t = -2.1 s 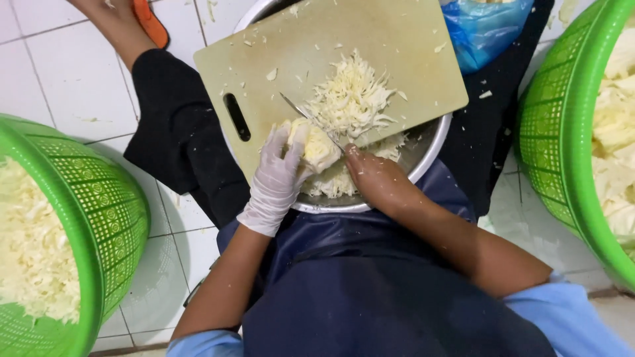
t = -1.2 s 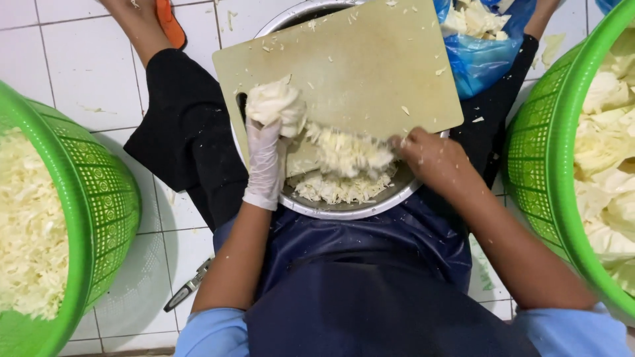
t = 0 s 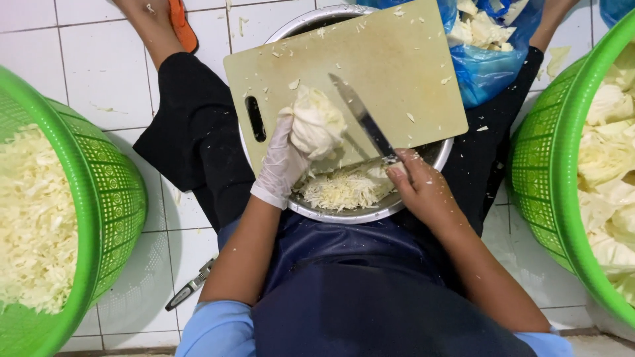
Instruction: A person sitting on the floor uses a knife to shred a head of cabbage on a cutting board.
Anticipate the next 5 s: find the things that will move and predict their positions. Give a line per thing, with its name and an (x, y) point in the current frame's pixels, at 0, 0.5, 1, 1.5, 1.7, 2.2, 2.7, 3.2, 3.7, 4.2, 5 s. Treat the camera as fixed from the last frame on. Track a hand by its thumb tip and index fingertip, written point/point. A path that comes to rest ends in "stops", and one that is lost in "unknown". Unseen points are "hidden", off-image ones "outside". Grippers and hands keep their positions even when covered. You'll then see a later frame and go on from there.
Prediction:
kitchen knife: (368, 123) (366, 123) (349, 138) (352, 136) (344, 143) (348, 126) (336, 126) (347, 147) (363, 83) (342, 131) (344, 127)
head of cabbage: (315, 124) (318, 118) (317, 131) (319, 133) (320, 134) (322, 128) (322, 130) (286, 120) (295, 128) (290, 123) (289, 123)
left hand: (289, 111)/(306, 103) (330, 135)/(302, 90) (342, 165)/(313, 111) (346, 159)/(300, 113) (348, 163)/(298, 110) (346, 158)/(301, 111) (347, 160)/(307, 114) (306, 134)/(259, 106) (292, 141)/(268, 115) (297, 141)/(259, 114) (296, 141)/(261, 112)
right hand: (391, 174)/(395, 154) (388, 172)/(389, 153) (374, 177)/(375, 162) (377, 183)/(381, 168) (372, 187)/(375, 170) (368, 172)/(373, 158) (356, 170)/(359, 154) (372, 180)/(376, 163) (390, 116)/(392, 102) (370, 170)/(366, 139) (365, 173)/(362, 137)

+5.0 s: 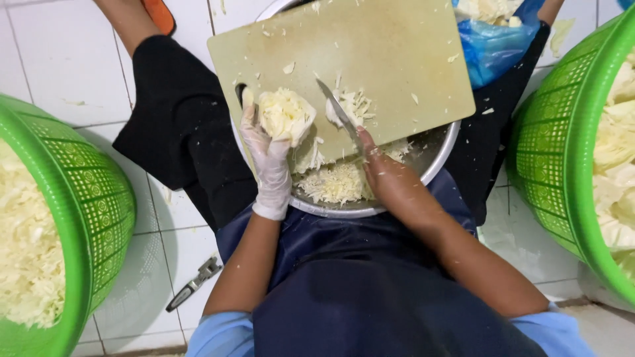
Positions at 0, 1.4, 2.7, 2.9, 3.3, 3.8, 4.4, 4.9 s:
kitchen knife: (344, 118) (364, 70) (349, 109) (347, 114) (355, 110) (345, 129) (343, 120) (343, 123)
head of cabbage: (285, 116) (337, 130) (316, 111) (316, 112) (326, 128) (323, 129) (321, 128) (316, 124)
left hand: (294, 137)/(253, 104) (303, 114)/(329, 100) (310, 97)/(292, 84) (328, 135)/(290, 82) (325, 152)/(316, 94) (333, 155)/(311, 109) (327, 152)/(309, 110) (326, 145)/(303, 118)
right hand: (369, 167)/(364, 129) (363, 142)/(376, 103) (376, 156)/(374, 132) (377, 160)/(372, 135) (385, 160)/(384, 138) (392, 172)/(384, 153) (380, 161)/(380, 152) (383, 169)/(386, 152)

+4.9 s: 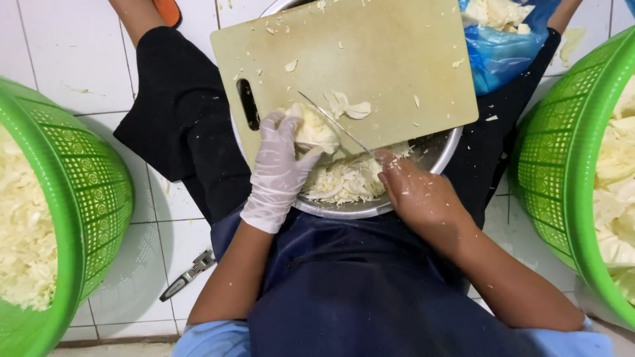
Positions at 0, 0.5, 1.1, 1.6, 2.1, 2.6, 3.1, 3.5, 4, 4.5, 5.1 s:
kitchen knife: (341, 128) (345, 124) (330, 122) (327, 123) (349, 117) (340, 122) (333, 115) (330, 114) (327, 111) (334, 110) (346, 107)
pile of shredded cabbage: (347, 106) (347, 106) (347, 106) (347, 106) (347, 106) (347, 106) (347, 106) (347, 106) (347, 106) (347, 106) (360, 99)
right hand: (381, 176)/(384, 159) (379, 173)/(383, 155) (358, 171)/(360, 153) (350, 167)/(353, 149) (373, 169)/(379, 150) (369, 169)/(373, 153) (358, 163)/(361, 142) (360, 164)/(363, 145) (354, 162)/(360, 141) (358, 161)/(367, 141) (366, 156)/(373, 136)

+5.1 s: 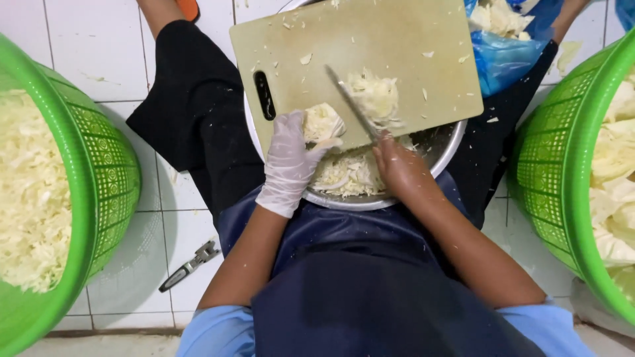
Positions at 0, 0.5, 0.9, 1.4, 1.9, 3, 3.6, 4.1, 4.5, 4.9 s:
kitchen knife: (355, 108) (336, 113) (339, 116) (337, 118) (331, 111) (341, 118) (364, 69) (439, 132) (364, 102) (348, 101)
head of cabbage: (321, 124) (322, 127) (321, 123) (320, 129) (322, 125) (327, 130) (314, 135) (331, 108) (339, 108) (339, 109)
left hand: (336, 147)/(305, 114) (326, 151)/(307, 117) (332, 149)/(306, 119) (328, 148)/(309, 117) (330, 151)/(307, 119) (311, 135)/(285, 102) (325, 152)/(304, 110) (346, 130)/(317, 83) (352, 130)/(328, 93) (351, 130)/(328, 95)
right hand: (373, 156)/(380, 138) (362, 159)/(366, 142) (367, 163)/(370, 149) (369, 167)/(372, 151) (361, 155)/(358, 135) (373, 167)/(378, 143) (407, 99)/(402, 81) (474, 167)/(470, 151) (394, 155)/(403, 138) (386, 150)/(383, 128)

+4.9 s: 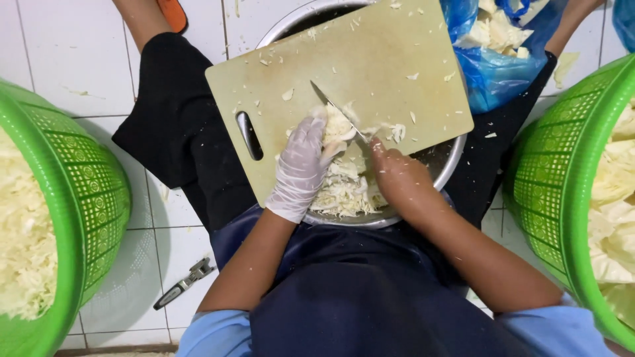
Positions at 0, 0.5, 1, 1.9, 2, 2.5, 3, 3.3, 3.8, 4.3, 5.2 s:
kitchen knife: (344, 117) (350, 117) (351, 122) (344, 120) (342, 118) (347, 115) (336, 116) (340, 118) (338, 118) (338, 121) (332, 129)
head of cabbage: (336, 125) (331, 124) (331, 128) (328, 126) (327, 124) (331, 123) (328, 122) (327, 124) (328, 125) (328, 127) (322, 129)
left hand: (348, 145)/(326, 112) (342, 142)/(319, 118) (339, 143)/(322, 118) (343, 141)/(322, 120) (342, 141)/(322, 120) (336, 142)/(320, 120) (339, 141)/(322, 119) (337, 141)/(321, 120) (340, 144)/(322, 119) (339, 141)/(324, 123) (338, 143)/(323, 130)
right hand: (382, 163)/(378, 142) (382, 168)/(386, 147) (384, 170)/(389, 148) (375, 169)/(378, 147) (373, 169)/(374, 145) (375, 165)/(382, 146) (362, 161)/(367, 142) (368, 169)/(375, 150) (362, 164)/(369, 145) (362, 166)/(367, 145) (370, 175)/(369, 159)

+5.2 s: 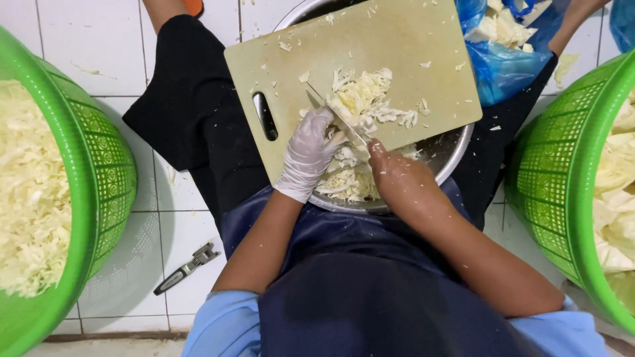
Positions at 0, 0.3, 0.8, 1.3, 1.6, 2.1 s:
left hand: (348, 134)/(334, 121) (347, 133)/(334, 124) (344, 132)/(330, 122) (337, 133)/(329, 122) (332, 130)/(328, 122) (328, 133)/(315, 118)
right hand: (378, 167)/(377, 152) (383, 165)/(382, 152) (372, 157)/(377, 138) (377, 166)/(383, 146) stops

